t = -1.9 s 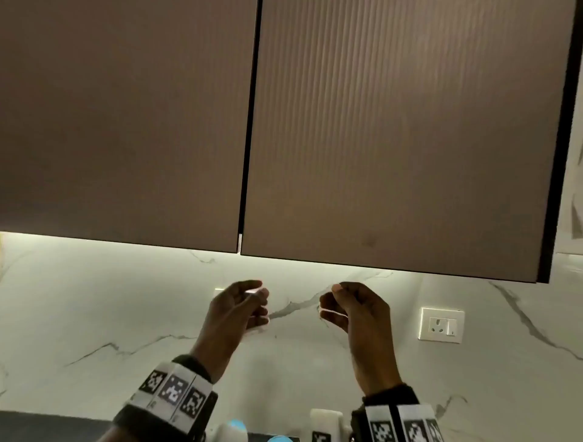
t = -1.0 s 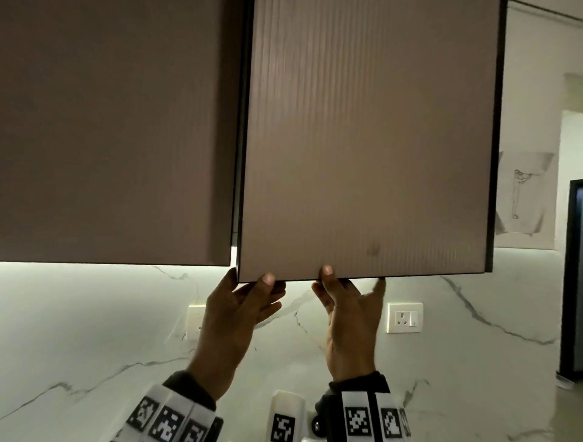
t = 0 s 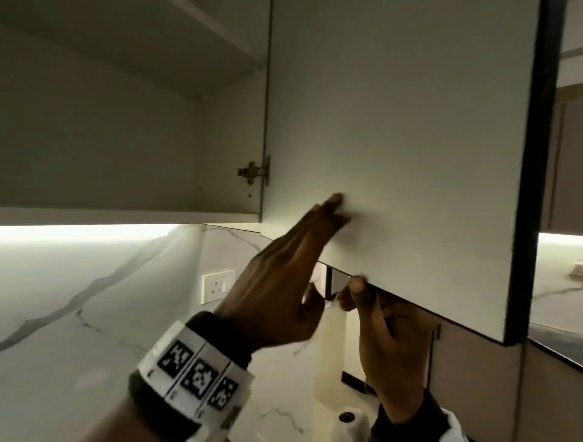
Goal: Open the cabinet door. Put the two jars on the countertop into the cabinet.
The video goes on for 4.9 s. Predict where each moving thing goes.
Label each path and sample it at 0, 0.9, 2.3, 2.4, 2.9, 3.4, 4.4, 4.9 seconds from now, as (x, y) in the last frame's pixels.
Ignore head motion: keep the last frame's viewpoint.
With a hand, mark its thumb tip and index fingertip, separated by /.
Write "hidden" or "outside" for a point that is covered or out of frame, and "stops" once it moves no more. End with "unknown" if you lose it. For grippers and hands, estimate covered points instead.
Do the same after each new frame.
brown cabinet door: (401, 150) (382, 124) (285, 144) stops
black-lidded jar of tan powder: hidden hidden outside outside outside outside outside (172, 410)
left hand: (315, 285)/(340, 200) (354, 251)/(389, 197) (302, 411)/(302, 376) outside outside outside outside outside
right hand: (352, 280)/(340, 290) (408, 262)/(420, 205) (330, 397)/(335, 375) outside outside outside outside/(216, 432) (161, 434)/(215, 334)

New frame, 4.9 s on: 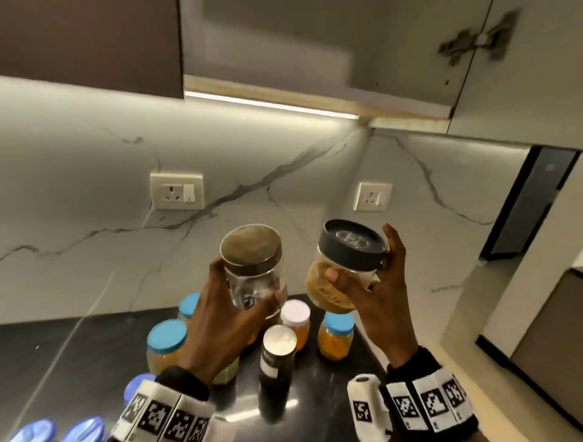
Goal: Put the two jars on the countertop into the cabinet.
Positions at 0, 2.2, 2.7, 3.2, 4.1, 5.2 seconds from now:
nearly empty clear jar with steel lid: (254, 269) (327, 34) (328, 56) (328, 74) (331, 77) (322, 74)
black-lidded jar of tan powder: (343, 266) (358, 65) (358, 76) (358, 86) (364, 84) (367, 69)
left hand: (280, 300)/(243, 255) (343, 47)/(323, 9) unknown
right hand: (334, 279)/(383, 224) (363, 42)/(370, 37) unknown

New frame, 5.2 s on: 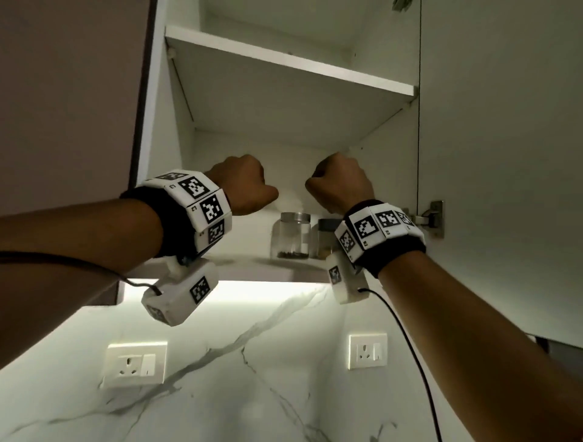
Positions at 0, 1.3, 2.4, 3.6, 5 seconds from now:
steel-lidded jar of green seeds: hidden outside outside (151, 334) (228, 187)
steel-lidded jar of black spice: hidden outside outside (264, 339) (264, 217)
left hand: (273, 193)/(255, 200) outside outside (173, 342)/(114, 259) (252, 186)/(223, 144)
right hand: (316, 188)/(315, 194) outside outside (258, 344)/(309, 272) (246, 213)/(264, 188)

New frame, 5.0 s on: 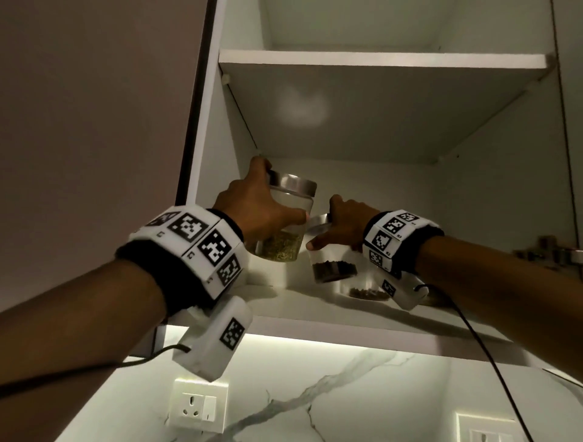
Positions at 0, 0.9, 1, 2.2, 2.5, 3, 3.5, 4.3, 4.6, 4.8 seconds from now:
steel-lidded jar of green seeds: (283, 217) (279, 246) (280, 248) (273, 262) (265, 260) stops
steel-lidded jar of black spice: (330, 249) (324, 267) (324, 267) (322, 267) (316, 265) stops
left hand: (309, 214)/(277, 168) (302, 244)/(274, 216) (302, 247)/(276, 220) (285, 261)/(263, 250) (294, 225)/(276, 223) (291, 187)/(280, 203) (247, 401)/(243, 399) outside outside outside
right hand: (308, 245)/(329, 214) (312, 248)/(328, 242) (314, 246)/(329, 242) (319, 238)/(325, 227) (331, 236)/(337, 225) (310, 204)/(327, 197) outside outside outside outside

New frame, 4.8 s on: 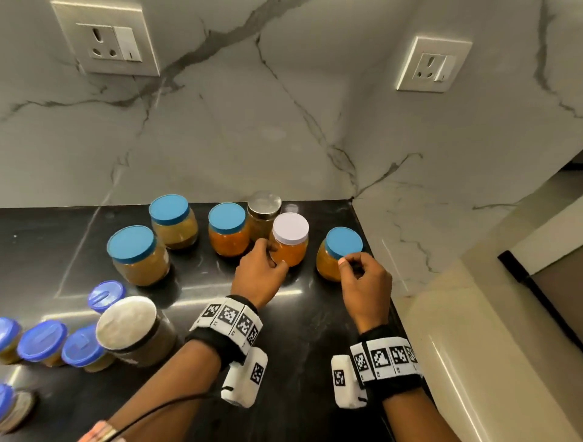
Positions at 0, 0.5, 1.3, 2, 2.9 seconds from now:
white-lidded jar of orange powder: (290, 239) (289, 239) (266, 248) (212, 107) hidden
blue-lidded jar of yellow powder: (339, 253) (339, 249) (336, 267) (407, 146) hidden
left hand: (286, 261)/(279, 250) (304, 259)/(264, 231) (285, 275)/(248, 234) (240, 171)/(176, 79) unknown
right hand: (344, 257)/(345, 257) (325, 270)/(361, 229) (316, 291)/(374, 245) (374, 180)/(548, 89) unknown

